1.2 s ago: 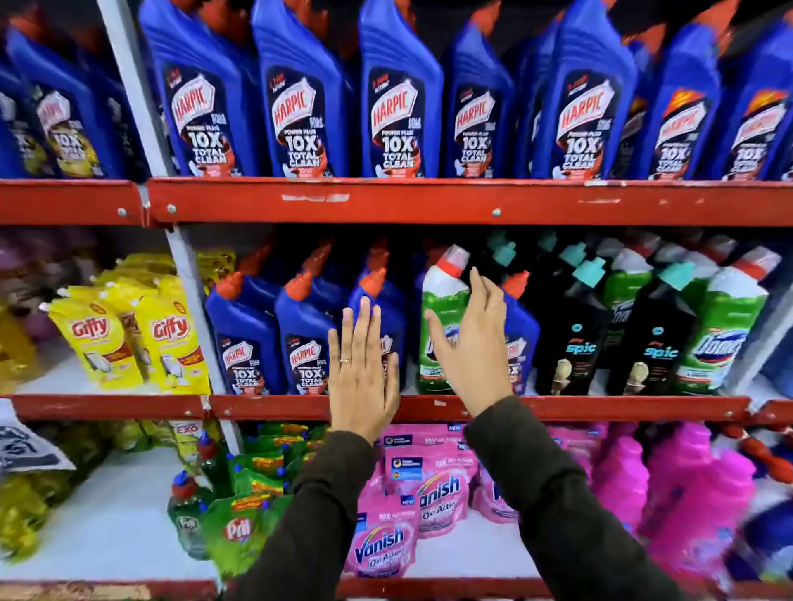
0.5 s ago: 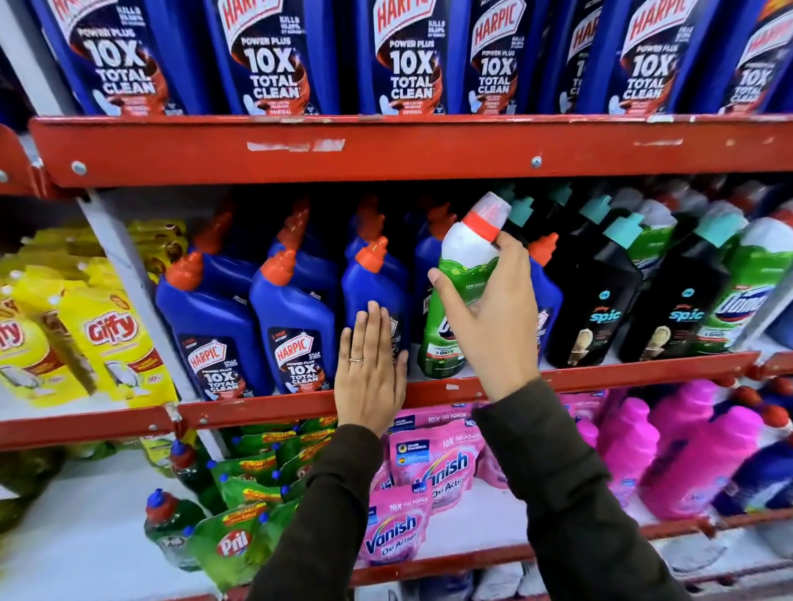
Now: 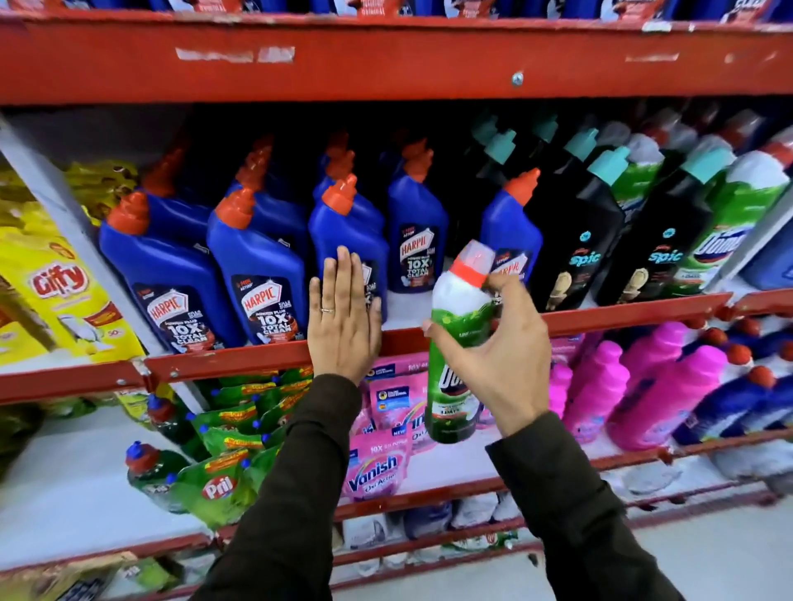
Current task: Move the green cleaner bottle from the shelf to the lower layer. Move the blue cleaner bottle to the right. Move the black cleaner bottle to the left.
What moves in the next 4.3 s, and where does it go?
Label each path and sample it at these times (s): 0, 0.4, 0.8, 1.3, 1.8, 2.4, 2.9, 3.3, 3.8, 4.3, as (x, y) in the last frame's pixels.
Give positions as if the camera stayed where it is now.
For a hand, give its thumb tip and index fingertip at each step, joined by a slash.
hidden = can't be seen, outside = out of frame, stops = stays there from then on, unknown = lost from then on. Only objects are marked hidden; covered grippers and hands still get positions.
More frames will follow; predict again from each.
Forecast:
green Domex cleaner bottle: (458, 347) (436, 433) (442, 438) stops
blue Harpic cleaner bottle: (511, 242) (511, 242) (511, 242) (511, 242) (498, 250) (423, 257) (431, 258) stops
black Spic cleaner bottle: (663, 235) (663, 235) (663, 235) (663, 235) (663, 235) (663, 235) (663, 235) (651, 229) (661, 228) (579, 236)
right hand: (429, 321)/(477, 289) (418, 433)/(451, 405) (412, 426)/(455, 388) (502, 237)/(561, 206) (477, 223)/(517, 204) (395, 232)/(438, 207) (619, 174)/(663, 165) (656, 197)/(705, 184) (657, 187)/(709, 183) (581, 171)/(637, 160)

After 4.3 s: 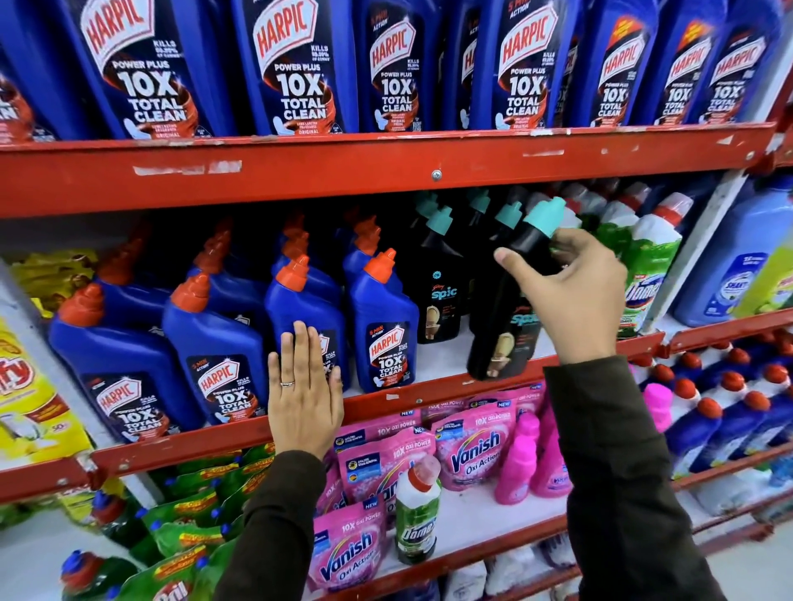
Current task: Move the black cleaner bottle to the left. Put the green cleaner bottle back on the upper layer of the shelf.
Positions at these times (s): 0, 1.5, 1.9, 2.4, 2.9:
green Domex cleaner bottle: (418, 509) (416, 507) (451, 444) (592, 307) (591, 288)
black Spic cleaner bottle: (513, 297) (455, 311) stops
right hand: (502, 244)/(549, 232) (391, 511)/(433, 462) (434, 438)/(467, 393) (573, 284)/(631, 262) (574, 268)/(620, 247)

